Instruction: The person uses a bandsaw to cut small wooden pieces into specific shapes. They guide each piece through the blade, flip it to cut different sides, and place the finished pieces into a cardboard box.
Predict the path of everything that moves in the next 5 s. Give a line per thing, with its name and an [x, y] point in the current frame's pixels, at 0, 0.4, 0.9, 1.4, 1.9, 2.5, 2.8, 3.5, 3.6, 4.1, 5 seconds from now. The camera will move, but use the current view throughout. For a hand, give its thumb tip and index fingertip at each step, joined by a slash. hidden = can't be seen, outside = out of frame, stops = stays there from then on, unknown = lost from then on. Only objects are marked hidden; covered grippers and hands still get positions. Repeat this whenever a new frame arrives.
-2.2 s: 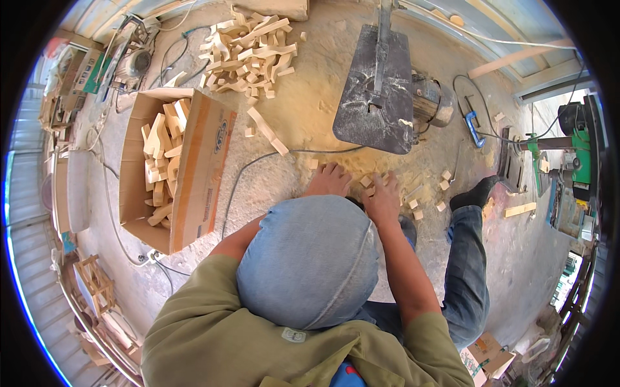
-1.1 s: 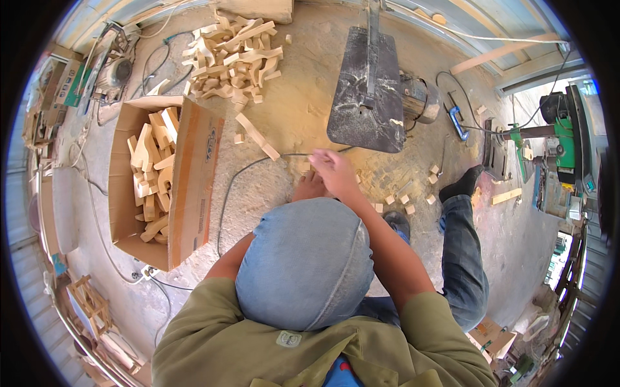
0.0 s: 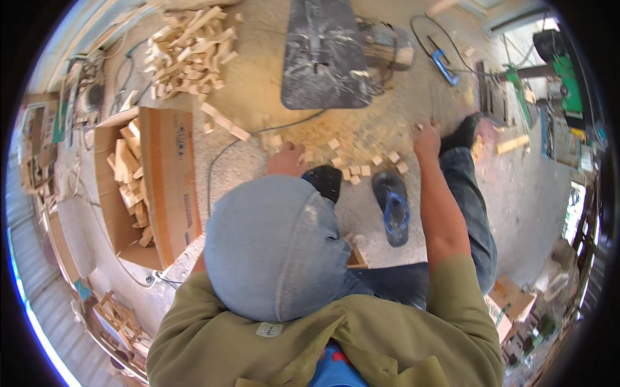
handful of small wooden offcuts: [422, 126] [340, 146] [333, 140] [245, 111] hidden hidden hidden hidden hidden hidden hidden
handful of small wooden offcuts: hidden hidden hidden hidden [279, 139] [267, 135] [290, 136] [294, 135] [294, 136] [293, 135] [274, 130]
handful of small wooden offcuts: hidden hidden hidden hidden [354, 171] [354, 171] [356, 167] [352, 158] stops
left hand: [305, 162]/[300, 153] [304, 156]/[295, 148] [210, 67]/[181, 59] [247, 157]/[224, 145] [217, 132]/[208, 122] [284, 148]/[281, 134] [304, 153]/[297, 132] [303, 153]/[299, 136] [307, 158]/[301, 137] [297, 152]/[297, 134] [280, 136]/[278, 123]
right hand: [412, 128]/[420, 119] [336, 157]/[338, 139] [328, 153]/[329, 133] [251, 106]/[259, 92] [378, 142]/[394, 135] [351, 177]/[362, 148] [350, 181]/[355, 151] [354, 182]/[350, 153] [357, 185]/[352, 156] [354, 180]/[347, 157] [346, 174]/[348, 159]

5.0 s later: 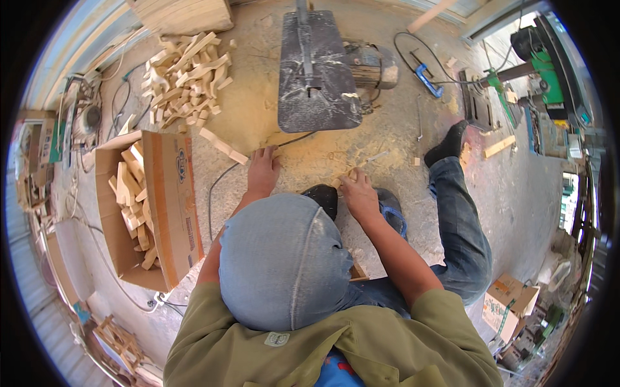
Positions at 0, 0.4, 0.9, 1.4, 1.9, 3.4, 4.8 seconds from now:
handful of small wooden offcuts: [269, 153] [208, 92] hidden hidden hidden hidden hidden
handful of small wooden offcuts: [350, 176] [349, 176] [377, 161] [413, 158] [407, 165] [215, 123] hidden
left hand: [276, 159]/[274, 146] [218, 95]/[206, 85] [327, 180]/[327, 166] [342, 189]/[345, 179] [356, 210]/[363, 207] [180, 135]/[158, 126] [269, 140]/[271, 136]
right hand: [341, 191]/[342, 177] [344, 192]/[342, 177] [370, 173]/[377, 157] [407, 163]/[417, 151] [407, 163]/[412, 157] [213, 137]/[228, 114] [374, 206]/[382, 199]

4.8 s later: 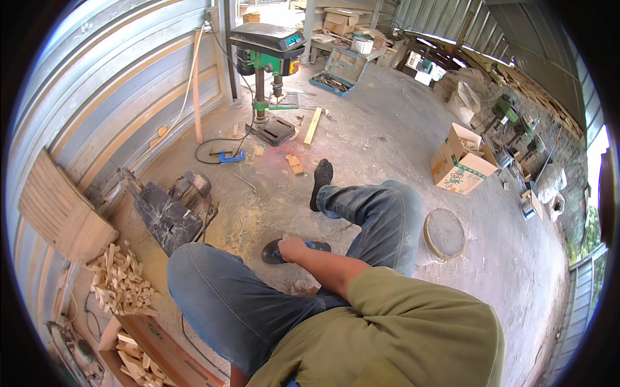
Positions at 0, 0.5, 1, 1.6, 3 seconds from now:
black flip-flop with blue strap: [291, 252] [298, 162] [291, 192] [294, 229] [294, 229]
left hand: [165, 266]/[168, 266] [218, 225]/[211, 230] [235, 217]/[234, 214] [223, 252]/[217, 244] [175, 218]/[185, 214]
right hand: [283, 253]/[283, 244] [284, 176]/[285, 174] [285, 187]/[291, 187] [347, 139]/[351, 134] [379, 165]/[370, 170]

